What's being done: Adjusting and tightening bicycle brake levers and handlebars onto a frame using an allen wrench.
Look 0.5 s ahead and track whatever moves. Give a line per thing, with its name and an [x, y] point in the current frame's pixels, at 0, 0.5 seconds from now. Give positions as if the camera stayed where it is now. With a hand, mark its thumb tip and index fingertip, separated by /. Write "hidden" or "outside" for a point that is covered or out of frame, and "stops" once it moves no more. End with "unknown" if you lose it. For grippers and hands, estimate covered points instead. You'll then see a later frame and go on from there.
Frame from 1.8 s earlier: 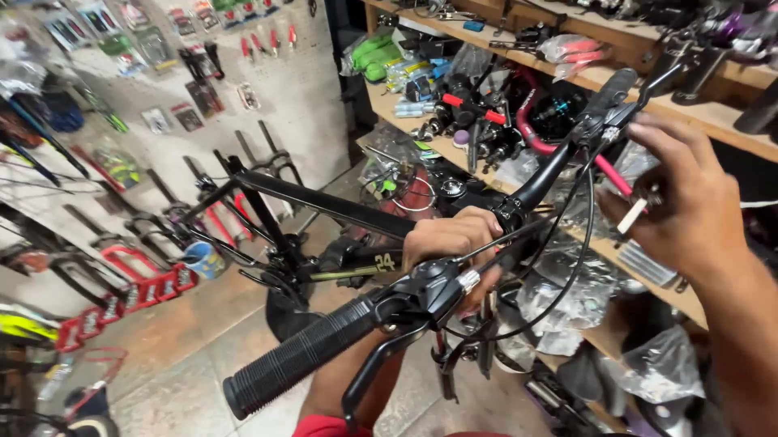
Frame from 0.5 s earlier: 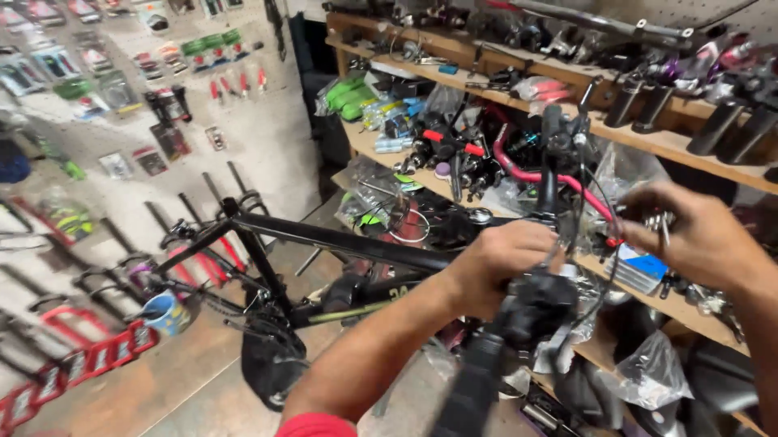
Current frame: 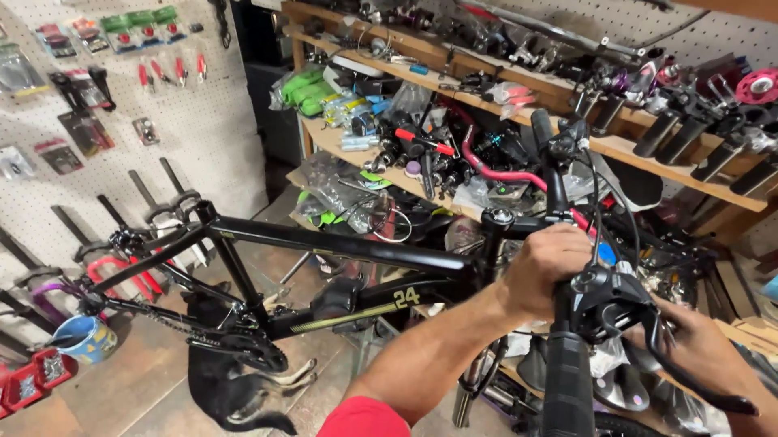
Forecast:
black bicycle handlebar with brake levers: [562, 237] [582, 240]
left hand: [607, 288]/[582, 294] [621, 289]/[614, 289]
right hand: [628, 331]/[626, 304] [598, 419]/[594, 387]

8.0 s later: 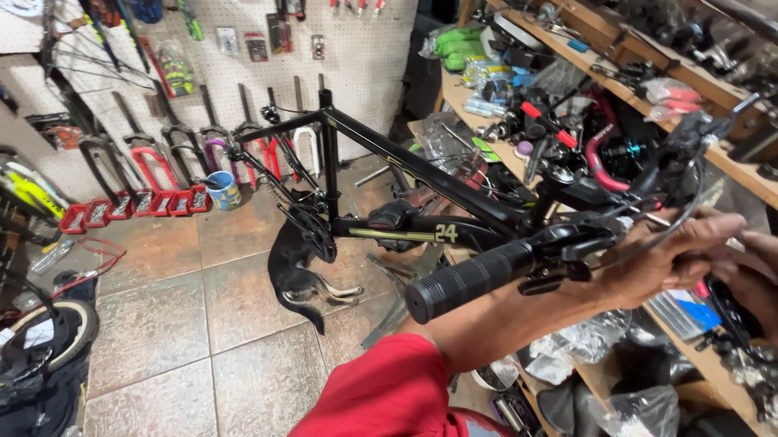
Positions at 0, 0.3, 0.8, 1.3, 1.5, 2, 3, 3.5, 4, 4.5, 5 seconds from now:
black bicycle handlebar with brake levers: [614, 216] [628, 222] [620, 212] [622, 202] [626, 202] [626, 212] [618, 208] [616, 219] [620, 211] stops
folding allen wrench multi-tool: [693, 240] [732, 247] [725, 248] [723, 258] [729, 251] [743, 253] [671, 252] [680, 252] [662, 244] [695, 234] [699, 227]
left hand: [728, 230]/[731, 253] [727, 229]/[738, 242] [715, 233]/[724, 235] [720, 229]/[710, 256] [732, 233]/[746, 237] [723, 229]/[754, 233] [538, 328]/[547, 315] [569, 253]/[588, 206] [611, 232]/[601, 241] [626, 236]/[617, 236] [616, 237]/[620, 226]
right hand: [730, 268]/[733, 238] [731, 252]/[739, 265] [738, 256]/[740, 239] [724, 281]/[750, 237] [751, 285]/[755, 236] [761, 244]/[729, 279] [699, 239]/[650, 258] [675, 281]/[711, 274] [660, 245]/[666, 288] [681, 242]/[691, 257] [664, 255]/[704, 247]

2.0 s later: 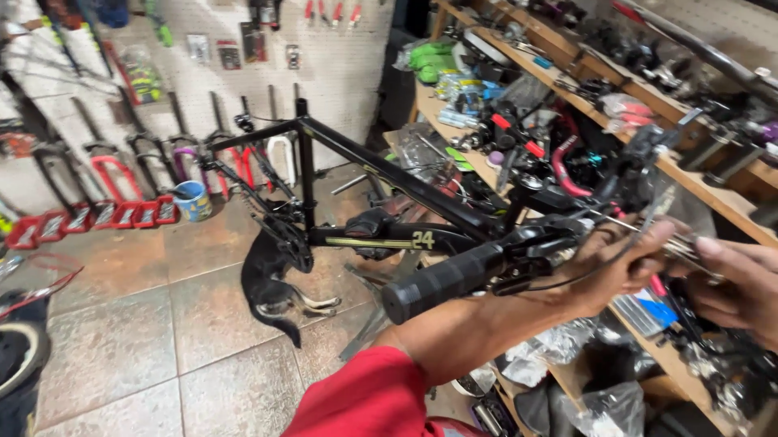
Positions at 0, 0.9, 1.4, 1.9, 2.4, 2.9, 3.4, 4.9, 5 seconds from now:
folding allen wrench multi-tool: [683, 252] [621, 252] [628, 252] [613, 245] [641, 236] [645, 229] [608, 252] hidden hidden
left hand: [664, 230]/[690, 233] [504, 328]/[513, 315] [529, 255]/[545, 210] [566, 234]/[558, 243] [580, 238]/[572, 238] [571, 239]/[575, 229] [563, 224]/[548, 236] [566, 235]/[565, 234] [568, 233]/[572, 227]
right hand: [699, 244]/[675, 277] [644, 240]/[603, 259] [625, 279]/[655, 272] [611, 246]/[618, 286] [629, 243]/[639, 257] [615, 255]/[650, 247] [637, 229]/[593, 252] [606, 254]/[641, 217] [642, 252]/[631, 245]

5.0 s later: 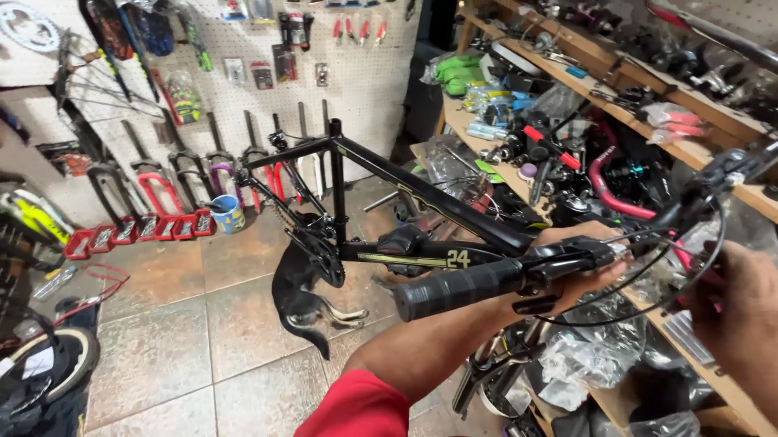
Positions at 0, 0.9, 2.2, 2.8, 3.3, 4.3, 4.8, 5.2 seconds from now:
black bicycle handlebar with brake levers: [638, 237] [639, 242] [643, 240] [647, 244] [649, 243] [658, 235] [646, 232] [621, 234]
folding allen wrench multi-tool: hidden [690, 276] [685, 266] [687, 258] [688, 253] [654, 255] [681, 267] [684, 287]
left hand: [621, 265]/[625, 259] [615, 286]/[620, 265] [622, 258]/[611, 258] [622, 271]/[627, 259] [633, 269]/[633, 254] [646, 251]/[625, 271] [637, 251]/[624, 272] [601, 246]/[592, 258]
right hand: [702, 282]/[688, 273] [692, 278]/[695, 264] [730, 251]/[675, 276] [695, 265]/[703, 255] [667, 265]/[707, 274] [687, 232]/[664, 229] [665, 270]/[657, 256] [659, 292]/[661, 261]

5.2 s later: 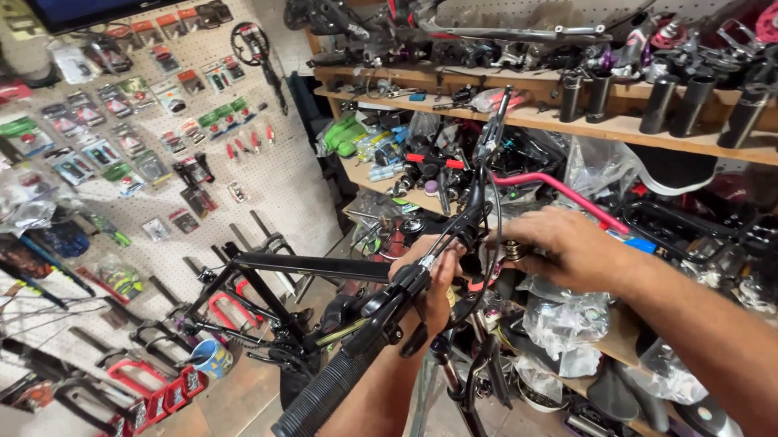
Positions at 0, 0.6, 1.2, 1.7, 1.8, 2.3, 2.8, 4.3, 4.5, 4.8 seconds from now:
black bicycle handlebar with brake levers: [464, 228] [463, 232] [466, 230] [461, 233] [458, 233] [446, 242] [463, 242] [461, 231] [456, 232] [453, 234]
folding allen wrench multi-tool: [515, 251] [517, 245] [514, 248] [511, 247] [511, 247] [519, 244] [522, 247] [500, 238] [498, 244] [504, 239]
left hand: [454, 246]/[457, 258] [455, 252]/[463, 265] [442, 257]/[453, 248] [449, 247]/[456, 267] [448, 247]/[448, 279] [445, 258]/[452, 261] [461, 263]/[461, 265] [415, 260]/[442, 250] [427, 261]/[437, 241] [426, 253]/[442, 267]
right hand: [502, 265]/[488, 240] [504, 261]/[491, 245] [507, 257]/[483, 240] [490, 252]/[492, 235] [491, 250]/[495, 229] [499, 255]/[512, 232] [494, 253]/[515, 248] [479, 252]/[498, 233] [463, 251]/[498, 232] [465, 232]/[493, 243]

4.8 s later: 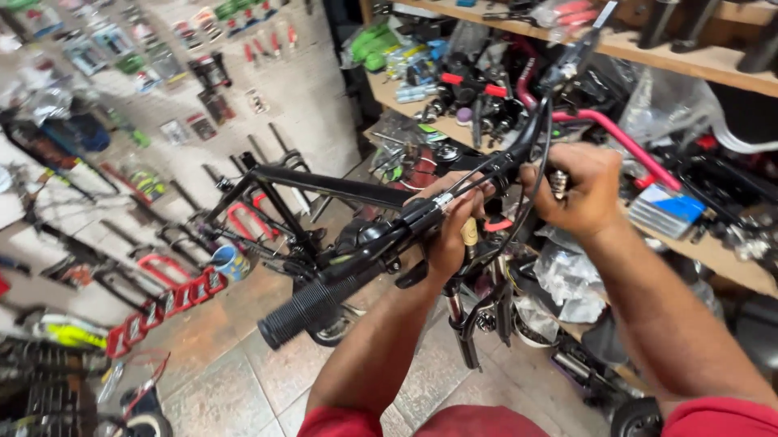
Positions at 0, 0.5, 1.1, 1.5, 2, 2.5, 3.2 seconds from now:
black bicycle handlebar with brake levers: [501, 170] [520, 162] [516, 160] [507, 168] [507, 169] [508, 171] [507, 178]
folding allen wrench multi-tool: [558, 182] [572, 177] [557, 200] [543, 204] [545, 198] [563, 196] [548, 180]
left hand: [467, 188]/[482, 205] [514, 189]/[515, 206] [498, 189]/[503, 199] [473, 200]/[488, 182] [491, 198]/[497, 209] [393, 266]/[406, 299] [531, 180]/[544, 193]
right hand: [515, 169]/[543, 185] [559, 150]/[540, 199] [537, 200]/[552, 196] [540, 211]/[547, 201] [537, 209]/[539, 193] [539, 233]/[536, 171] [571, 231]/[549, 165]

